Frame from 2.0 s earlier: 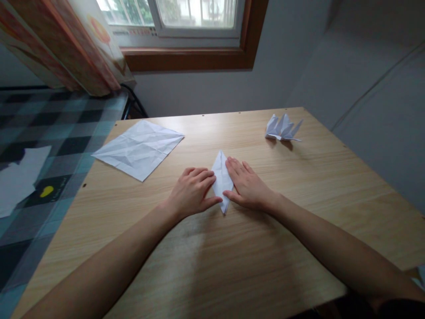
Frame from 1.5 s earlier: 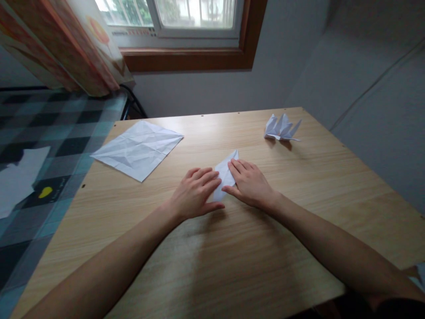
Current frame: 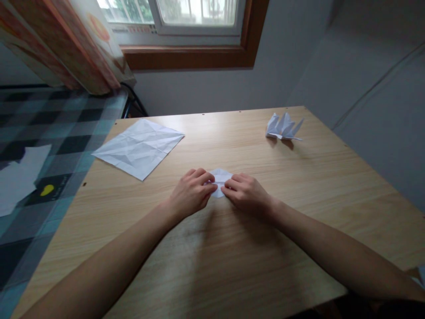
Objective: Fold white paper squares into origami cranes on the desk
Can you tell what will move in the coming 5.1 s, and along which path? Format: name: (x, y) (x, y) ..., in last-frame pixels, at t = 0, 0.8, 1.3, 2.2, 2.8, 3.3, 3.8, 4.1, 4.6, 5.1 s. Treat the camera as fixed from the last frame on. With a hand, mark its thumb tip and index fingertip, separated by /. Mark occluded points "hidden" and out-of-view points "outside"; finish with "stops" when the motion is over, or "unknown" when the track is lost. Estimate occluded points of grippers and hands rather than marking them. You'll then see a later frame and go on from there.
left hand: (211, 190)/(216, 190) (219, 195)/(220, 190) (219, 194)/(221, 189) (222, 200)/(218, 189) (221, 200)/(219, 188) (217, 193)/(221, 184) (218, 189)/(214, 187) (217, 187)/(211, 183) (221, 198)/(224, 193) (219, 191)/(216, 187)
right hand: (225, 190)/(226, 193) (227, 181)/(219, 175) (226, 184)/(220, 185) (225, 187)/(230, 180) (231, 190)/(227, 190) (231, 182)/(227, 182) (227, 182)/(234, 186) (227, 180)/(235, 187) (232, 173)/(235, 173) (221, 194)/(225, 192)

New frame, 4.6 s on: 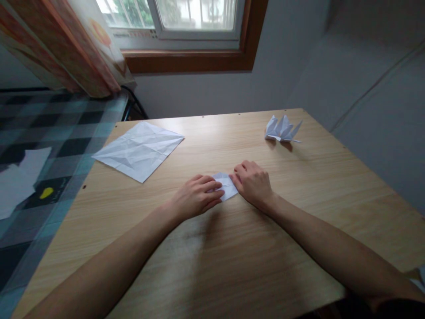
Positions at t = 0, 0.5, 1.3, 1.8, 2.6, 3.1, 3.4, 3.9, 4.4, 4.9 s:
white origami crane: (225, 186) (219, 179) (219, 178) (219, 178) (220, 180) (218, 181) (221, 181) (222, 185) (219, 175) (219, 177)
left hand: (221, 200)/(223, 195) (219, 193)/(216, 189) (213, 183)/(213, 184) (210, 188)/(216, 189) (214, 189)/(218, 186) (215, 188)/(218, 185) (215, 189)/(220, 186) (213, 184)/(209, 185) (217, 181)/(211, 177) (219, 181)/(215, 185)
right hand: (231, 175)/(235, 175) (221, 196)/(225, 194) (225, 183)/(225, 184) (227, 186)/(229, 191) (227, 182)/(221, 184) (223, 187)/(217, 182) (223, 181)/(226, 185) (226, 181)/(225, 178) (222, 176)/(227, 178) (220, 178)/(226, 169)

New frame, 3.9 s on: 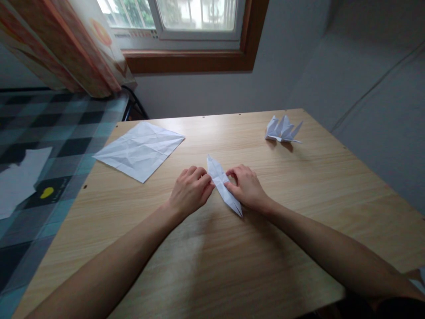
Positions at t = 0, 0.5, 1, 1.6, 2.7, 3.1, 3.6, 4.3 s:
white origami crane: (222, 185) (220, 175) (220, 177) (221, 176) (213, 172) (211, 170) (212, 175) (210, 179)
left hand: (214, 184)/(210, 185) (218, 181)/(212, 177) (221, 181)/(216, 185) (219, 181)/(210, 173) (217, 179)/(216, 185) unknown
right hand: (226, 182)/(226, 178) (223, 176)/(228, 178) (222, 179)/(227, 169) (221, 179)/(228, 178) (225, 186)/(216, 183) (219, 191)/(212, 182) (226, 185)/(221, 181) (216, 192)/(214, 176)

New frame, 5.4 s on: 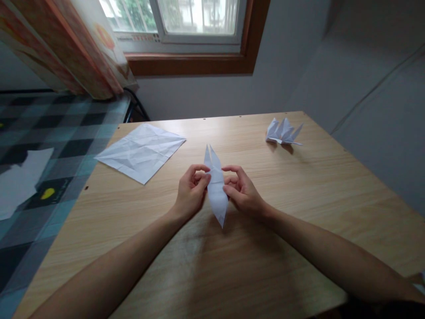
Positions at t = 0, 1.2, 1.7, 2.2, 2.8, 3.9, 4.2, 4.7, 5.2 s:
white origami crane: (216, 185) (221, 186) (218, 175) (216, 174) (214, 182) (220, 182) (217, 186) (223, 173) (220, 174)
left hand: (213, 176)/(208, 174) (217, 182)/(207, 185) (219, 184)/(219, 186) (216, 180)/(219, 185) (211, 176)/(214, 189) (218, 181)/(215, 187) (212, 176)/(210, 184) (227, 190)/(223, 192) (227, 190)/(223, 188)
right hand: (223, 188)/(222, 173) (224, 183)/(227, 171) (224, 189)/(220, 184) (221, 195)/(211, 189) (223, 195)/(214, 175) (223, 184)/(226, 188) (219, 192)/(221, 189) (224, 183)/(230, 183) (220, 194)/(224, 183)

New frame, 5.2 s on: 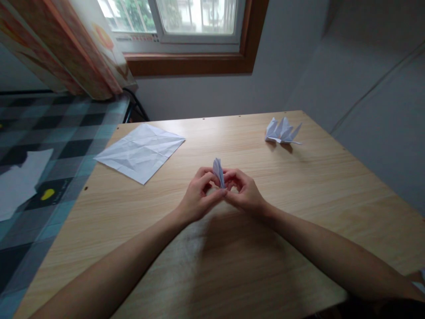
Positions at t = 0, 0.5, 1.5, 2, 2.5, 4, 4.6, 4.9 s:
white origami crane: (219, 174) (221, 175) (215, 186) (215, 185) (216, 192) (216, 191) (222, 185) (221, 188)
left hand: (226, 190)/(222, 188) (221, 186)/(220, 184) (217, 181)/(213, 190) (218, 178)/(215, 188) unknown
right hand: (219, 194)/(223, 183) (217, 195)/(222, 177) (217, 195)/(224, 182) (220, 195)/(224, 185) (223, 190)/(228, 176) (223, 187)/(225, 191) (226, 193)/(229, 198) (222, 204)/(227, 198)

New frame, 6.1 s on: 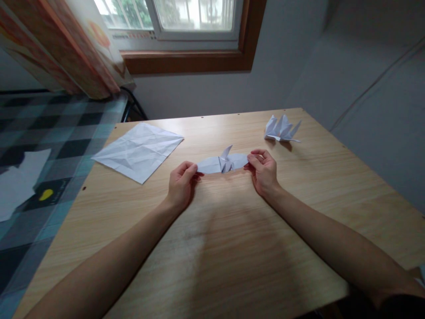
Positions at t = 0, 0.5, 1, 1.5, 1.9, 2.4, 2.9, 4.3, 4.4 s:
white origami crane: (224, 163) (221, 161) (243, 143) (253, 129) (257, 127) stops
creased white paper square: (139, 152) (139, 152) (139, 152) (139, 152) (139, 152) (139, 152) (141, 153) (222, 178) (222, 181)
left hand: (198, 166)/(195, 173) (194, 164)/(190, 170) (192, 162)/(189, 169) (198, 166)/(195, 172) (198, 168)/(196, 172) (187, 165)/(182, 156) (167, 168)/(161, 168) (178, 161)/(174, 151) (184, 162)/(179, 148)
right hand: (247, 155)/(253, 154) (248, 155)/(254, 154) (262, 147)/(264, 145) (250, 154)/(254, 136) (255, 152)/(261, 132) (265, 157)/(275, 142) (262, 158)/(268, 145) (249, 174)/(242, 154) (249, 175)/(240, 157)

